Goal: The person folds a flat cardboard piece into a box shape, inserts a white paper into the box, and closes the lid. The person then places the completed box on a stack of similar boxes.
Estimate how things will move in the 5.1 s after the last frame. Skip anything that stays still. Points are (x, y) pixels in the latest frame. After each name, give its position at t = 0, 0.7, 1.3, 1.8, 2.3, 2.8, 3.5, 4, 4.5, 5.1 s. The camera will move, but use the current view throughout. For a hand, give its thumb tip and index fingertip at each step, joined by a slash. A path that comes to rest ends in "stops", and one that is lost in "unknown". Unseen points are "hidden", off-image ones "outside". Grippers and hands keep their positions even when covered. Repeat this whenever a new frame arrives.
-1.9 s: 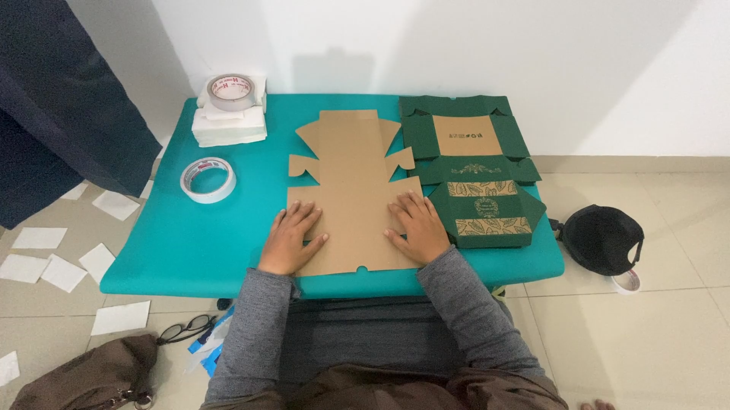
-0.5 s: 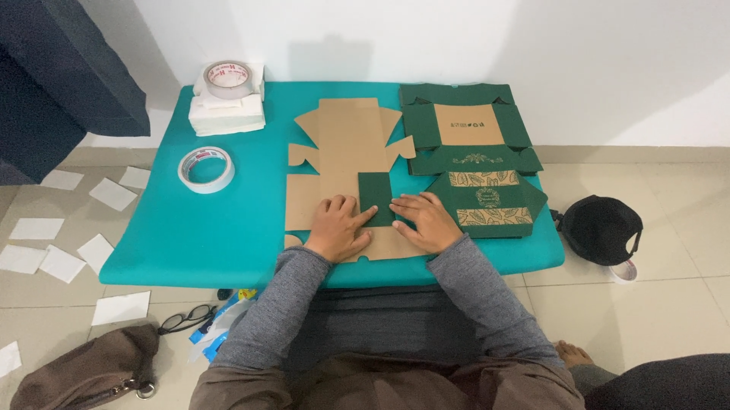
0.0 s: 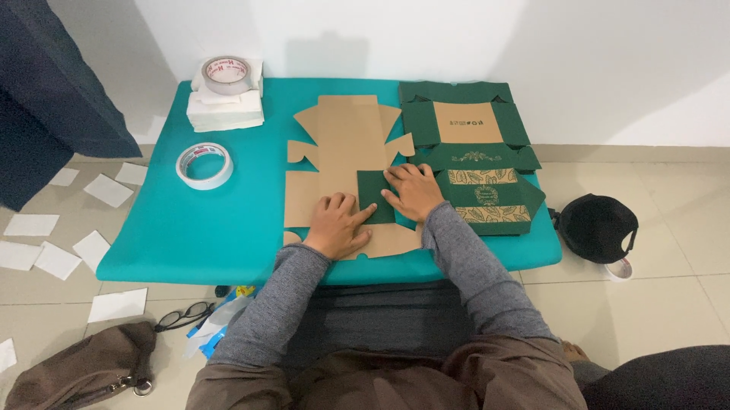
left hand: (370, 232)/(373, 209) (370, 231)/(372, 207) (285, 212)/(253, 185) (334, 229)/(344, 219) (335, 231)/(345, 221) (340, 244)/(335, 221) (337, 248)/(332, 232) (331, 201)/(331, 201) (342, 223)/(336, 214) (320, 226)/(311, 220)
right hand: (383, 191)/(386, 176) (388, 235)/(387, 221) (375, 234)/(382, 220) (364, 213)/(343, 194) (352, 202)/(323, 186) (354, 211)/(329, 195) (380, 244)/(375, 232) (380, 208)/(377, 203) (380, 229)/(379, 215) (392, 221)/(397, 217)

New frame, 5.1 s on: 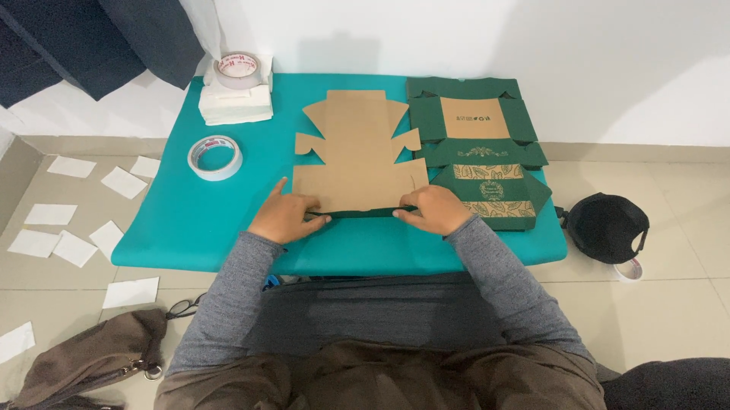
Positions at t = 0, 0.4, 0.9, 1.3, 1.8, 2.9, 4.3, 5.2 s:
left hand: (326, 216)/(318, 211) (338, 196)/(326, 186) (351, 240)/(354, 214) (333, 235)/(330, 214) (324, 234)/(317, 215) (306, 209)/(304, 184) (315, 228)/(312, 223) (321, 199)/(318, 184)
right hand: (397, 213)/(402, 209) (394, 198)/(392, 177) (352, 244)/(354, 214) (373, 240)/(381, 216) (341, 207)/(348, 177) (330, 190)/(337, 190) (342, 173)/(346, 183) (336, 177)/(339, 180)

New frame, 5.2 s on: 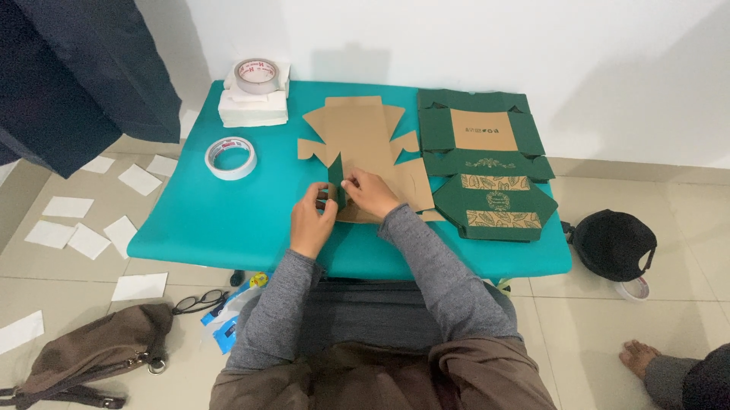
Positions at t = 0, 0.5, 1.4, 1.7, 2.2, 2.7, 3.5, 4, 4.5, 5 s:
left hand: (330, 201)/(328, 187) (318, 180)/(333, 160) (315, 173)/(331, 165) (311, 138)/(315, 123) (296, 163)/(297, 155) (398, 288)/(389, 266) (303, 236)/(307, 233) (318, 185)/(315, 171) (393, 196)/(394, 191) (384, 201)/(376, 176)
right hand: (345, 181)/(348, 185) (330, 212)/(331, 201) (329, 202)/(336, 194) (289, 215)/(310, 180) (275, 299)/(283, 283) (311, 251)/(321, 252) (420, 205)/(419, 205) (424, 191)/(431, 176) (399, 229)/(401, 196) (406, 196)/(397, 195)

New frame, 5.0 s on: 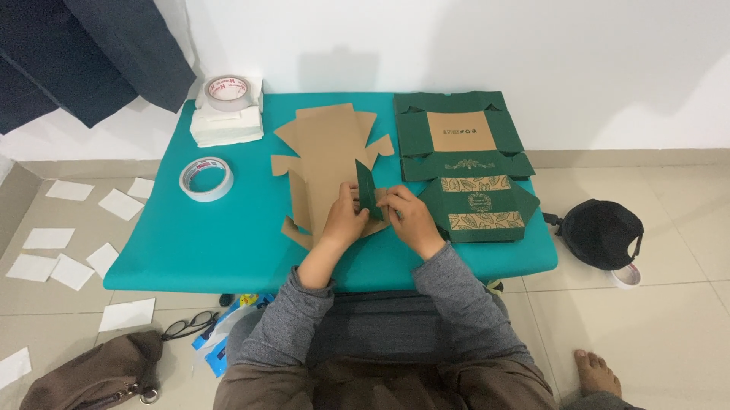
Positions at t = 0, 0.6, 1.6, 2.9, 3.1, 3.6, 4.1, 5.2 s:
green and brown cardboard box: (333, 174) (331, 174) (337, 174) (329, 171) (328, 170) (329, 169) (330, 169) (351, 169)
left hand: (367, 212)/(357, 187) (369, 211)/(360, 181) (377, 208)/(376, 180) (338, 228)/(335, 226) (336, 221)/(331, 223) (332, 208)/(331, 206) (335, 208)/(331, 208) (316, 194)/(322, 191)
right hand: (388, 206)/(379, 206) (387, 201)/(373, 201) (384, 223)/(377, 202) (356, 206)/(351, 208) (358, 201)/(349, 202) (349, 191)/(345, 194) (345, 196)/(337, 199) (327, 228)/(320, 212)

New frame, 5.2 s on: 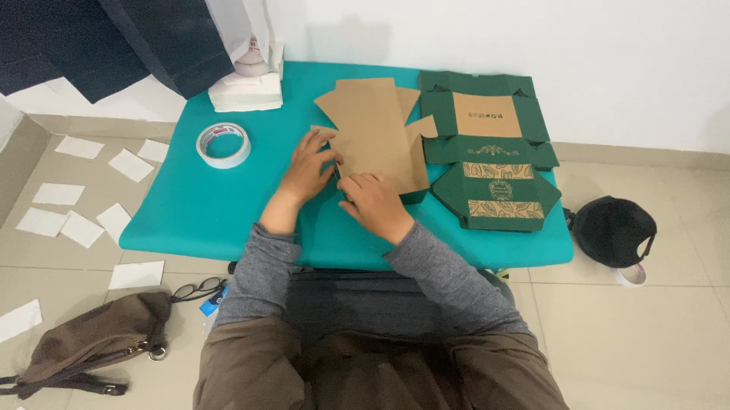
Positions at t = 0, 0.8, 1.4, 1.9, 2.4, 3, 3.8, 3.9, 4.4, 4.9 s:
green and brown cardboard box: (372, 143) (330, 165) (329, 167) (328, 171) (327, 171) (327, 172) (327, 172) (327, 172) (328, 176) (327, 179)
left hand: (334, 166)/(340, 164) (344, 195)/(352, 187) (361, 193)/(356, 200) (366, 195)/(354, 208) (365, 196)/(357, 208) (366, 192)/(368, 202) (371, 198)/(372, 206) (372, 206)/(375, 206) (260, 221)/(263, 207) (316, 211)/(317, 208)
right hand: (345, 202)/(339, 185) (378, 208)/(380, 200) (384, 207)/(386, 200) (384, 209)/(381, 202) (390, 212)/(390, 206) (388, 204)/(373, 192) (386, 203)/(383, 203) (383, 206)/(382, 206) (380, 209)/(379, 206) (379, 211)/(378, 208)

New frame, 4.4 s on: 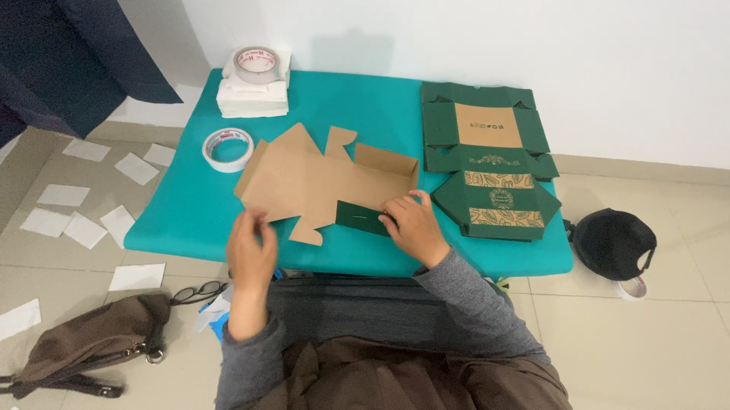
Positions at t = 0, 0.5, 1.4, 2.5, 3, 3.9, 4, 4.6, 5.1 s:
green and brown cardboard box: (331, 182) (330, 185) (341, 169) (346, 163) (349, 162) (353, 165) (358, 166) (370, 165) (387, 174)
left hand: (263, 225)/(266, 211) (319, 217)/(319, 214) (351, 214)/(345, 210) (348, 207)/(359, 205) (356, 204)/(365, 206) (329, 226)/(336, 223) (317, 218)/(319, 212) (347, 197)/(339, 174) (357, 203)/(348, 173)
right hand: (382, 216)/(380, 213) (380, 217)/(379, 214) (379, 218)/(377, 215) (380, 216)/(381, 215) (381, 216)/(380, 214) (372, 207)/(371, 205) (373, 210)/(372, 206) (372, 221)/(361, 204) (379, 222)/(377, 210)

